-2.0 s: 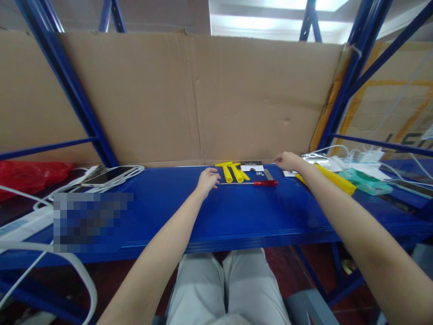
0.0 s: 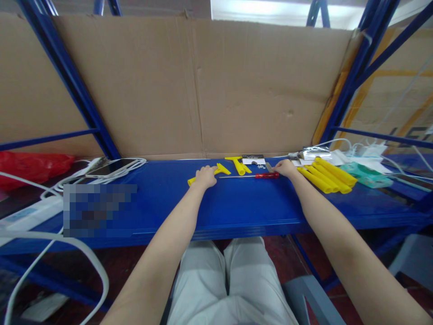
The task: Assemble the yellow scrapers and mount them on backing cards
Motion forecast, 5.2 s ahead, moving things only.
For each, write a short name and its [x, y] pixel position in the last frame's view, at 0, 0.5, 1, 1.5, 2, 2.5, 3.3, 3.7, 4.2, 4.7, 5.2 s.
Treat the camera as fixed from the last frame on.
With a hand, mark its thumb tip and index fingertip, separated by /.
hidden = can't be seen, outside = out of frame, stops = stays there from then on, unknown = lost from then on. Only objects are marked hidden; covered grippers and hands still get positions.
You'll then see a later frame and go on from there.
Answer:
metal scraper blade: [269, 168] [269, 166] [271, 162] [231, 158] [232, 162] [233, 162] [235, 164] [235, 164] [234, 164] [234, 163] [237, 168]
left hand: [211, 177]/[217, 168] [211, 176]/[213, 163] [217, 173]/[219, 168] [223, 171]/[221, 169] [225, 170]/[223, 168] [226, 171]/[225, 167] [227, 172]/[227, 169] [226, 172]/[227, 167] [225, 172]/[235, 165] [226, 171]/[235, 164] [229, 174]/[238, 166]
right hand: [272, 168]/[273, 171] [269, 171]/[275, 169] [272, 164]/[274, 166] [235, 163]/[239, 165] [232, 166]/[241, 167] [232, 169]/[239, 170] [233, 173]/[237, 173] [234, 176]/[237, 174] [233, 178]/[235, 174] [234, 170]/[236, 172] [238, 166]/[238, 167]

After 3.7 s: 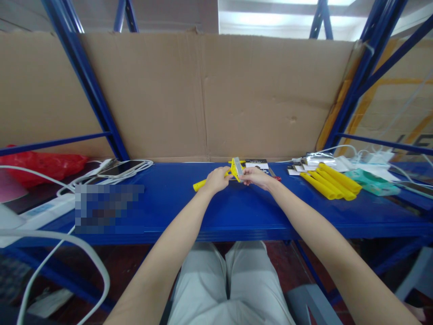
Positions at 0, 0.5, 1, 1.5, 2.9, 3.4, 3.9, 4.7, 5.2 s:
yellow clamp plate: [249, 172] [249, 172] [249, 172] [249, 172] [249, 172] [250, 169] [263, 163] [258, 161] [243, 168]
left hand: [230, 175]/[231, 171] [229, 176]/[239, 169] [230, 175]/[239, 168] [232, 177]/[242, 170] [231, 179]/[238, 172] [231, 179]/[238, 173] [232, 180]/[238, 172] [232, 180]/[238, 172] [233, 181]/[233, 163]
right hand: [237, 179]/[241, 178] [237, 181]/[239, 178] [237, 173]/[240, 176] [242, 170]/[241, 171] [250, 173]/[253, 176] [256, 169]/[255, 171] [267, 153]/[267, 155] [255, 156]/[259, 158] [243, 167]/[245, 167]

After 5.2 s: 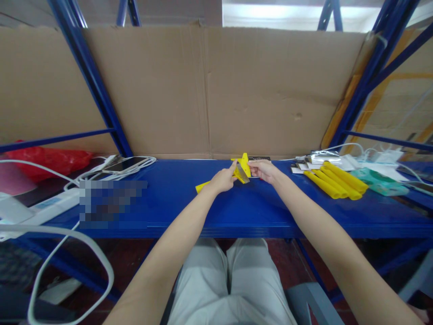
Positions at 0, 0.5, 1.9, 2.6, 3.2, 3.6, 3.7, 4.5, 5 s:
yellow clamp plate: [246, 165] [242, 171] [242, 172] [241, 170] [242, 172] [242, 174] [242, 174] [244, 179] [244, 179]
left hand: [235, 179]/[236, 160] [235, 179]/[236, 158] [236, 177]/[240, 168] [235, 175]/[242, 166] [235, 177]/[240, 168] [236, 178]/[242, 170] [236, 178]/[242, 170] [238, 181]/[243, 177] [239, 182]/[244, 177]
right hand: [246, 165]/[248, 164] [240, 169]/[247, 169] [242, 169]/[245, 170] [239, 171]/[241, 174] [265, 169]/[262, 171] [269, 170]/[263, 169] [268, 171]/[263, 170] [264, 173]/[268, 170] [255, 165]/[255, 167]

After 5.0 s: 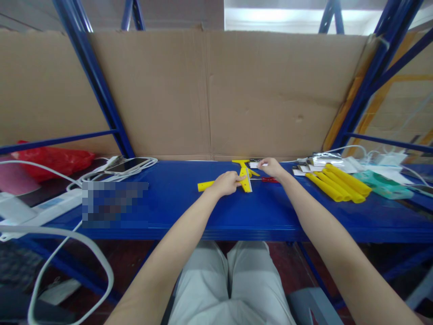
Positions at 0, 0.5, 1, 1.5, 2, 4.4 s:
yellow scraper handle: [221, 183] [221, 184] [221, 184] [221, 183] [219, 181] [216, 190]
yellow clamp plate: [246, 181] [247, 182] [247, 182] [247, 180] [243, 174] [228, 169]
left hand: [240, 184]/[245, 179] [240, 184]/[245, 181] [240, 184]/[245, 181] [240, 181]/[246, 177] [237, 177]/[242, 169] [232, 174]/[230, 174]
right hand: [257, 167]/[256, 168] [244, 172]/[243, 175] [245, 173]/[243, 174] [246, 167]/[247, 164] [240, 174]/[240, 174] [271, 174]/[272, 169]

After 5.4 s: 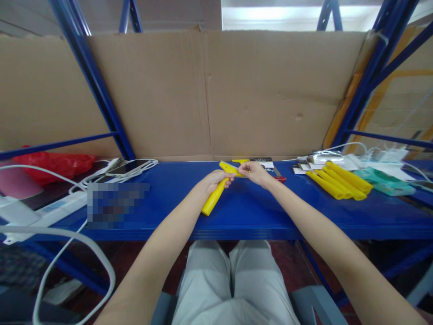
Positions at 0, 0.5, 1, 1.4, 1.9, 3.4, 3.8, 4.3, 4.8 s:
yellow scraper handle: [217, 191] [218, 191] [218, 191] [213, 188] [206, 188] [207, 188] [207, 188] [204, 189] [202, 189]
yellow clamp plate: [231, 169] [231, 169] [231, 167] [225, 165] [213, 169] [213, 169] [214, 169] [211, 169] [210, 169]
red-handled screwdriver: [278, 179] [278, 179] [278, 179] [278, 179] [264, 179] [261, 170] [260, 170] [253, 171] [254, 173]
left hand: [234, 175]/[235, 174] [235, 176]/[236, 173] [236, 174]/[235, 171] [230, 171]/[229, 169] [218, 173]/[218, 172] [218, 172]/[219, 171] [219, 173]/[218, 171] [216, 176]/[216, 174] [215, 177]/[215, 176]
right hand: [237, 171]/[237, 172] [236, 170]/[238, 173] [237, 170]/[239, 164] [240, 166]/[241, 160] [268, 179]/[268, 177] [265, 172]/[262, 171] [265, 172]/[262, 170] [257, 172]/[256, 169] [253, 175]/[256, 174]

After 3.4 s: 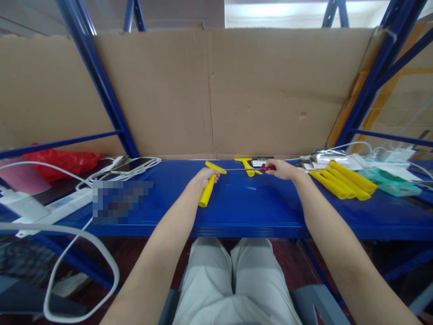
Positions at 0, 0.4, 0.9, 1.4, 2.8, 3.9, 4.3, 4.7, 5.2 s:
red-handled screwdriver: [264, 169] [264, 168] [257, 170] [257, 171] [255, 175] stops
left hand: [221, 171]/[221, 170] [221, 171]/[220, 170] [218, 174]/[219, 173] [218, 176]/[218, 175] stops
right hand: [267, 171]/[265, 170] [267, 171]/[265, 169] [260, 171]/[259, 168] [256, 174]/[259, 173] [254, 179]/[256, 176] [254, 180]/[255, 176] [254, 180]/[255, 176] [253, 179]/[255, 177] [253, 177]/[256, 179]

